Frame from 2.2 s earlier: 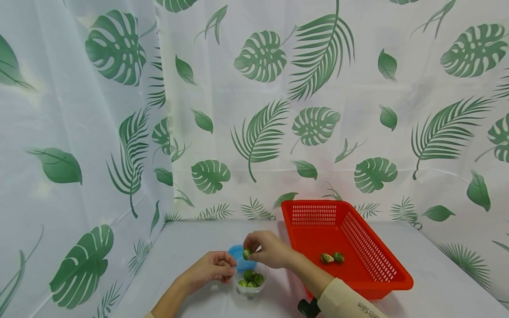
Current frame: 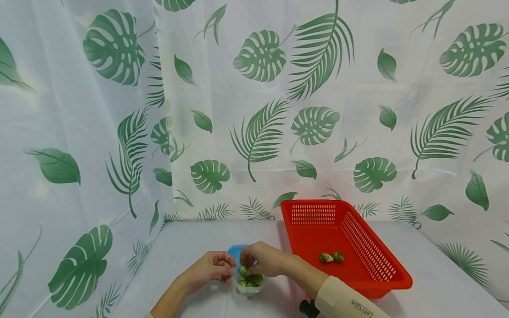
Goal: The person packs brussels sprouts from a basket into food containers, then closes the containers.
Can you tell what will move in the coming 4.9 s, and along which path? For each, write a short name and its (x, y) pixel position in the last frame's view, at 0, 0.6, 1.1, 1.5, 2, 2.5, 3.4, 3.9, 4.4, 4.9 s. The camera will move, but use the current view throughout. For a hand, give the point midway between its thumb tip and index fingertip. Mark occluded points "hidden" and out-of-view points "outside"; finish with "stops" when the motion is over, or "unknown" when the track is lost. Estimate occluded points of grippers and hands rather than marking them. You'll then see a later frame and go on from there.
right hand: (253, 270) (253, 268) (251, 264) (250, 253) (251, 248) (253, 242) (257, 233) (259, 228) (263, 222) (270, 216)

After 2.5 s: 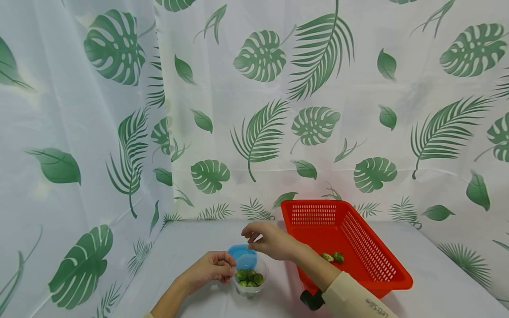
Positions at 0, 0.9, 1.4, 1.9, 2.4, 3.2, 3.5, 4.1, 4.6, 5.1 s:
right hand: (253, 242) (257, 233) (259, 228) (263, 222) (270, 216) (288, 209) (296, 207) (308, 205) (314, 207) (316, 215)

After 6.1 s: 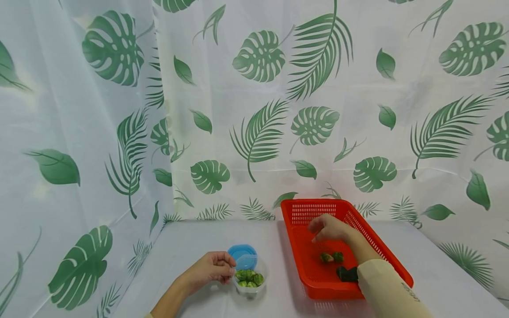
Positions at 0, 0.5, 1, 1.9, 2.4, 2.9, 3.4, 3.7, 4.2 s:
yellowish-green brussels sprout: (326, 257) (326, 257) (326, 257) (325, 258) (324, 258) (324, 258) (322, 256) (320, 251) (317, 244)
right hand: (317, 235) (322, 242) (326, 249) (329, 256) (328, 256) (328, 256) (326, 254) (324, 250) (320, 244)

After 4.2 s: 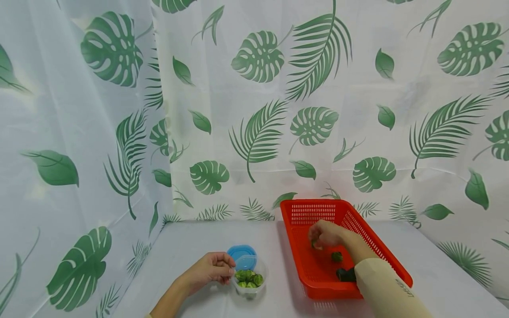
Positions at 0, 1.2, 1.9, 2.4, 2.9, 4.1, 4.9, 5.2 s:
yellowish-green brussels sprout: (317, 245) (308, 226) (300, 216) (293, 214) (291, 210) (270, 199) (259, 205) (257, 208)
right hand: (320, 244) (311, 223) (304, 216) (298, 213) (295, 207) (278, 198) (268, 204) (266, 206)

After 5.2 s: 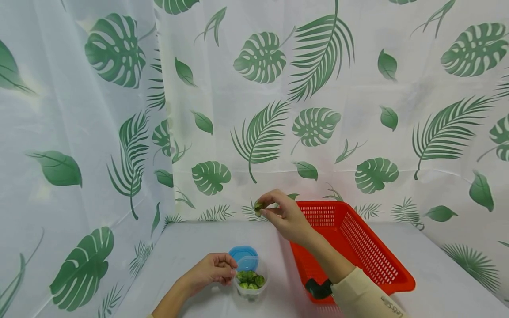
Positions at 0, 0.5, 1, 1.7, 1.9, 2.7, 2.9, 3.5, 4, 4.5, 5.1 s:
yellowish-green brussels sprout: (258, 208) (253, 214) (251, 222) (252, 235) (251, 237) (252, 247) (252, 250) (253, 259) (253, 265) (255, 275) (253, 278)
right hand: (267, 207) (262, 213) (260, 220) (259, 232) (259, 235) (259, 244) (258, 247) (260, 256) (261, 263) (263, 270) (262, 273)

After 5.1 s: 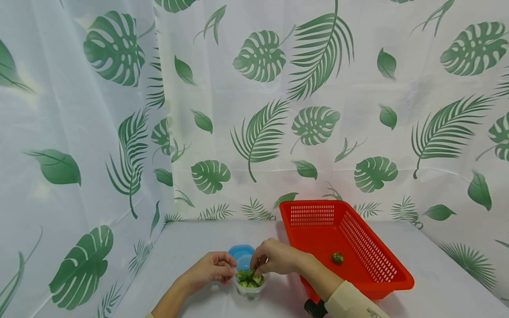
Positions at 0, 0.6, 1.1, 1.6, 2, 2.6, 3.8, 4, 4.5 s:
right hand: (261, 272) (261, 270) (257, 261) (257, 250) (259, 243) (257, 243) (276, 218) (279, 216) (287, 213)

